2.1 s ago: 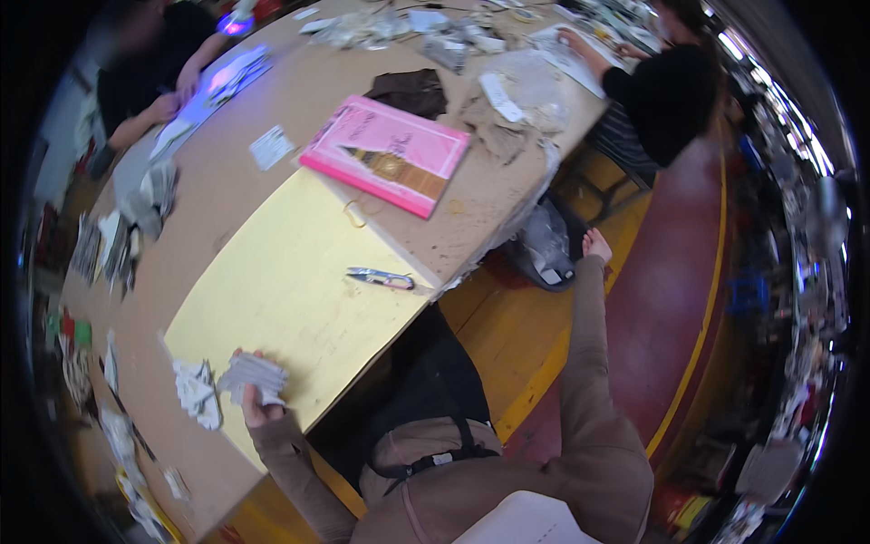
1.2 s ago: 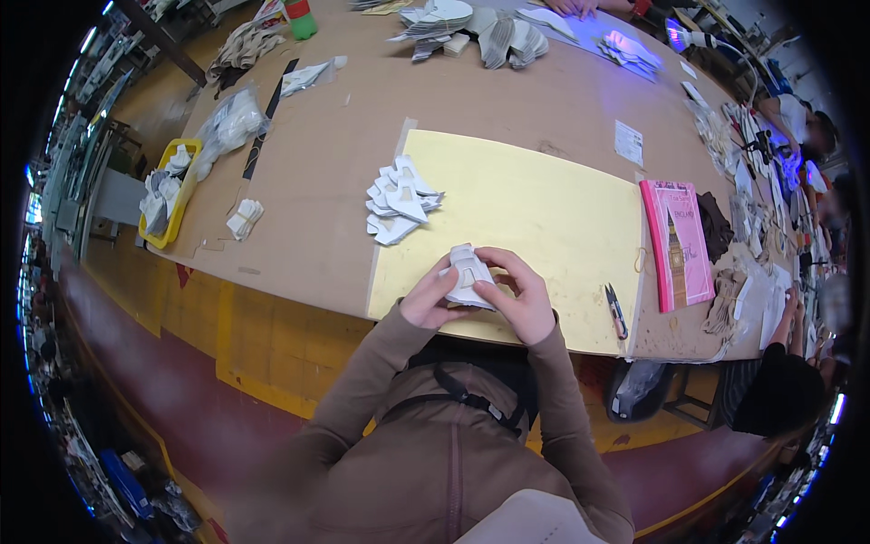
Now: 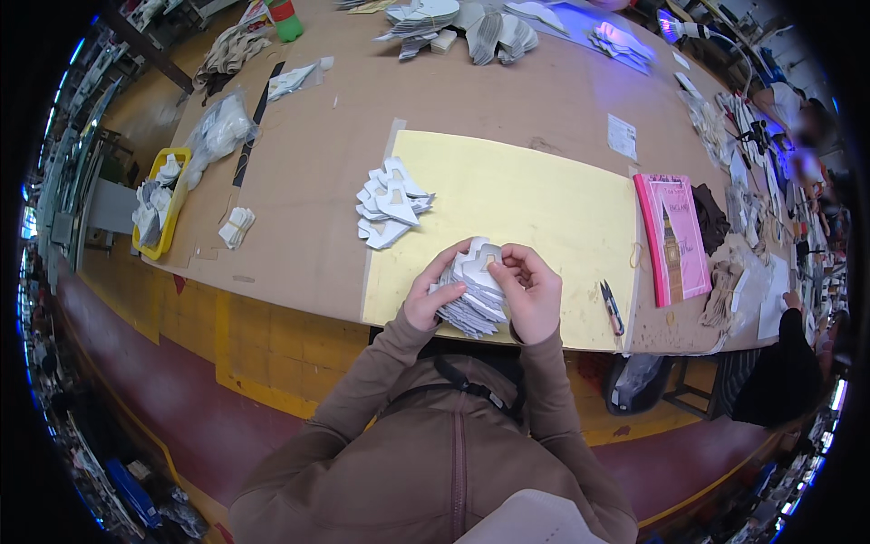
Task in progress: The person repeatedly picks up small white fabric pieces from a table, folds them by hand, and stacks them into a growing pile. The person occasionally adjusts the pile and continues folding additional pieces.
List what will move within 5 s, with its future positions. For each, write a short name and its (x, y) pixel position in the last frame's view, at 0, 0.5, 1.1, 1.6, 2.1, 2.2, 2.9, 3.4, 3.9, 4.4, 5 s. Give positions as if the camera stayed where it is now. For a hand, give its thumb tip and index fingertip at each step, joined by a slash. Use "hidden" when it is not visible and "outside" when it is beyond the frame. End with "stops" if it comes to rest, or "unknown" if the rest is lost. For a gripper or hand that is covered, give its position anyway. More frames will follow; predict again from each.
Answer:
stack of white fabric pieces: (472, 290) (456, 284) (465, 288) (434, 281) (445, 285) (444, 284) (452, 295) (451, 293) (447, 294) (452, 290) (446, 295)
left hand: (459, 288)/(464, 244) (444, 277)/(446, 251) (457, 280)/(458, 258) (419, 275)/(422, 248) (437, 278)/(432, 245) (440, 280)/(434, 244) (451, 289)/(451, 260) (449, 279)/(452, 250) (427, 291)/(440, 250) (438, 288)/(444, 255) (440, 287)/(442, 258)
right hand: (493, 267)/(497, 253) (541, 241)/(545, 226) (512, 263)/(515, 246) (479, 221)/(482, 204) (463, 261)/(464, 246) (463, 265)/(464, 249) (506, 244)/(502, 236) (508, 244)/(505, 234) (592, 203)/(588, 195) (560, 226)/(564, 206) (481, 264)/(478, 246)

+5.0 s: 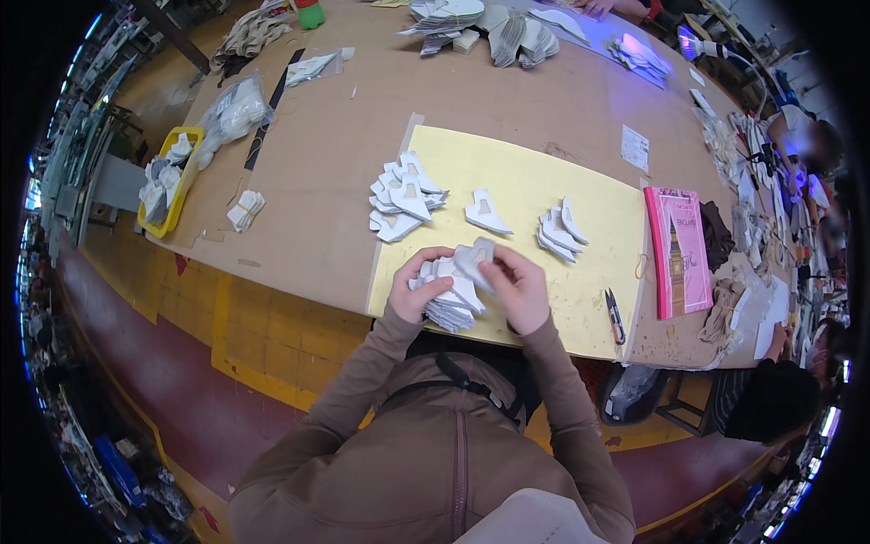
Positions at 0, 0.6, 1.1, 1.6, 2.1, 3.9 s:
stack of white fabric pieces: (451, 292) (449, 289) (444, 291) (432, 285) (438, 283) (439, 292)
left hand: (446, 284)/(450, 256) (442, 279)/(448, 253) (448, 275)/(449, 252) (424, 275)/(432, 241) (439, 274)/(438, 244) (446, 282)/(443, 241)
right hand: (489, 263)/(487, 246) (592, 223)/(597, 204) (472, 271)/(470, 254) (486, 236)/(481, 228) (462, 268)/(467, 239) (475, 258)/(473, 241)

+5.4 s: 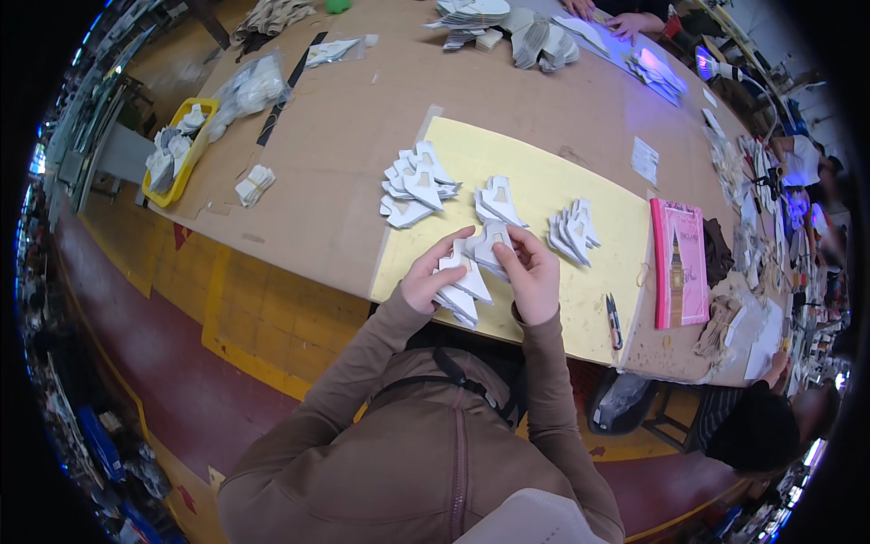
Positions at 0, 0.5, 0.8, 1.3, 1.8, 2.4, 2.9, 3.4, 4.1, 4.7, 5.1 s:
stack of white fabric pieces: (461, 283) (466, 279) (472, 285) (452, 287) (446, 272) (455, 270) (465, 279) (452, 264) stops
left hand: (461, 263)/(472, 233) (468, 268)/(474, 240) (476, 273)/(478, 247) (459, 261)/(454, 232) (444, 264)/(443, 228) (453, 258)/(457, 233) (469, 266)/(474, 241) (440, 244)/(452, 227) (444, 241)/(447, 225) (445, 248)/(450, 231) (440, 252)/(447, 226)
right hand: (496, 250)/(497, 230) (579, 233)/(586, 216) (518, 255)/(526, 228) (479, 247)/(480, 239) (487, 222)/(493, 199) (552, 230)/(552, 218) (497, 252)/(499, 242) (463, 274)/(469, 248) (489, 259)/(494, 251) (521, 235)/(528, 226) (522, 216)/(529, 203)

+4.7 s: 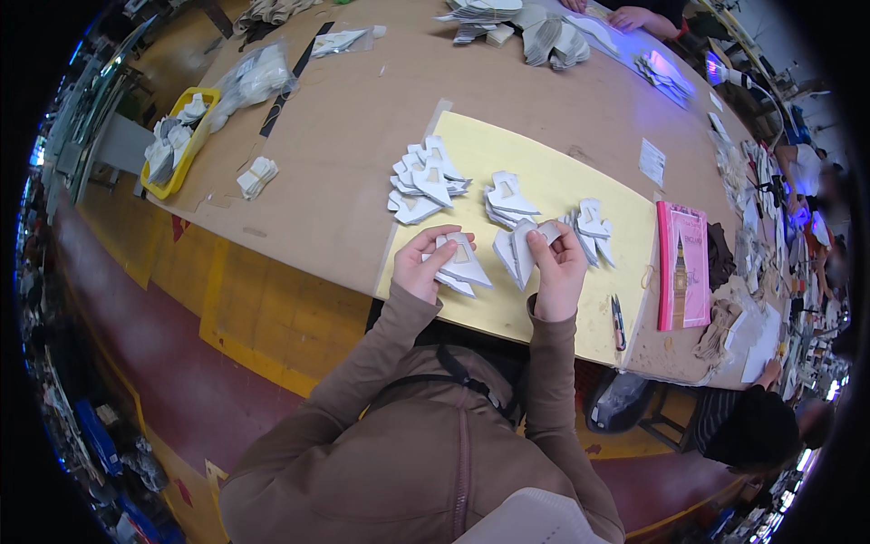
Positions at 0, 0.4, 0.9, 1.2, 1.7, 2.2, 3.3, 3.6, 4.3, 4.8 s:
loose pile of white fabric pieces: (426, 181) (426, 181) (426, 181) (426, 181) (436, 173) (415, 176) (414, 206) (396, 207) (364, 212) (421, 240)
left hand: (452, 245)/(457, 228) (448, 249)/(454, 223) (455, 251)/(460, 230) (457, 238)/(465, 222) (445, 175)/(421, 148) (425, 210)/(389, 185) (433, 215)/(419, 193) (398, 214)/(398, 203) (358, 211)/(356, 199) (414, 237)/(415, 219)
right hand: (530, 235)/(537, 225) (532, 215)/(539, 203) (485, 262)/(496, 252) (593, 239)/(601, 233) (567, 273)/(575, 261) (428, 169)/(445, 137) (423, 221)/(435, 183) (418, 232)/(414, 199) (414, 246)/(415, 225) (474, 244)/(477, 219)

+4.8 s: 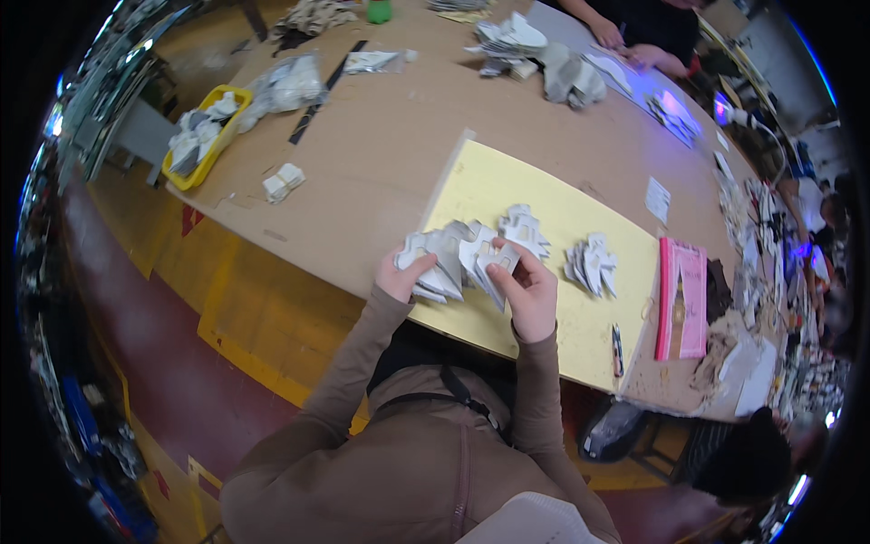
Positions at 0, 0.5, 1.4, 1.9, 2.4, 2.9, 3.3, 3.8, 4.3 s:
loose pile of white fabric pieces: (438, 261) (485, 284) (469, 283) (468, 285) (487, 295) (486, 300) (491, 306) (489, 298) (485, 301)
left hand: (431, 257)/(432, 241) (481, 279)/(480, 258) (465, 279)/(465, 256) (466, 282)/(466, 260) (484, 289)/(486, 269) (486, 295)/(486, 277) (481, 287)/(492, 280) (481, 285)/(484, 271) (484, 292)/(486, 278)
right hand: (488, 268)/(492, 245) (538, 283)/(545, 258) (514, 260)/(525, 228) (566, 259)/(571, 244) (531, 284)/(541, 258) (520, 289)/(531, 264) (526, 294)/(536, 272) (535, 292)/(546, 269) (519, 291)/(529, 263)

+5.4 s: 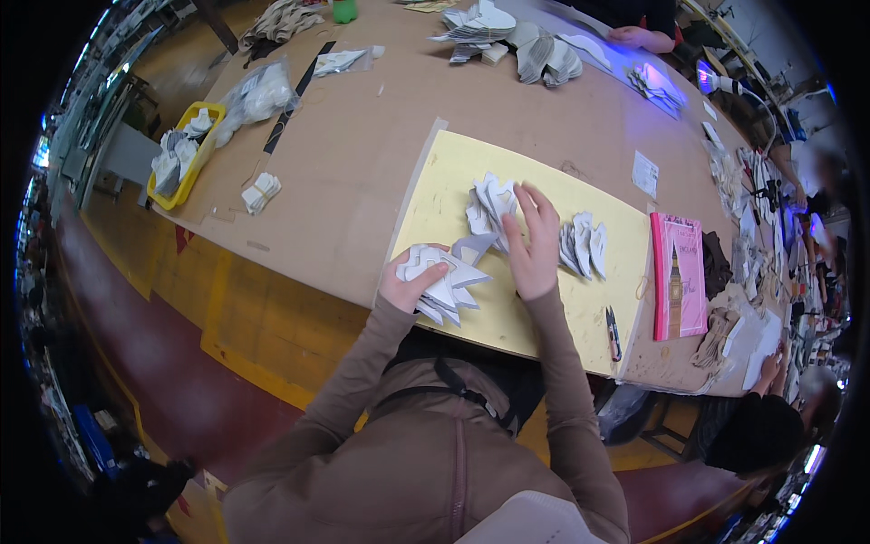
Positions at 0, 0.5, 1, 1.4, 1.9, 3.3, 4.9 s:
loose pile of white fabric pieces: (442, 283) (386, 258) (453, 273) (473, 303) (462, 306) (456, 298) (472, 280)
left hand: (444, 267)/(445, 251) (377, 250)/(385, 226) (449, 267)/(455, 238) (481, 293)/(485, 272) (467, 295)/(481, 277) (450, 301)/(464, 264) (465, 290)/(468, 237)
right hand: (501, 222)/(511, 192) (467, 268)/(473, 260) (613, 256)/(612, 244) (499, 274)/(502, 255) (519, 266)/(519, 247) (610, 240)/(611, 230) (489, 283)/(496, 253)

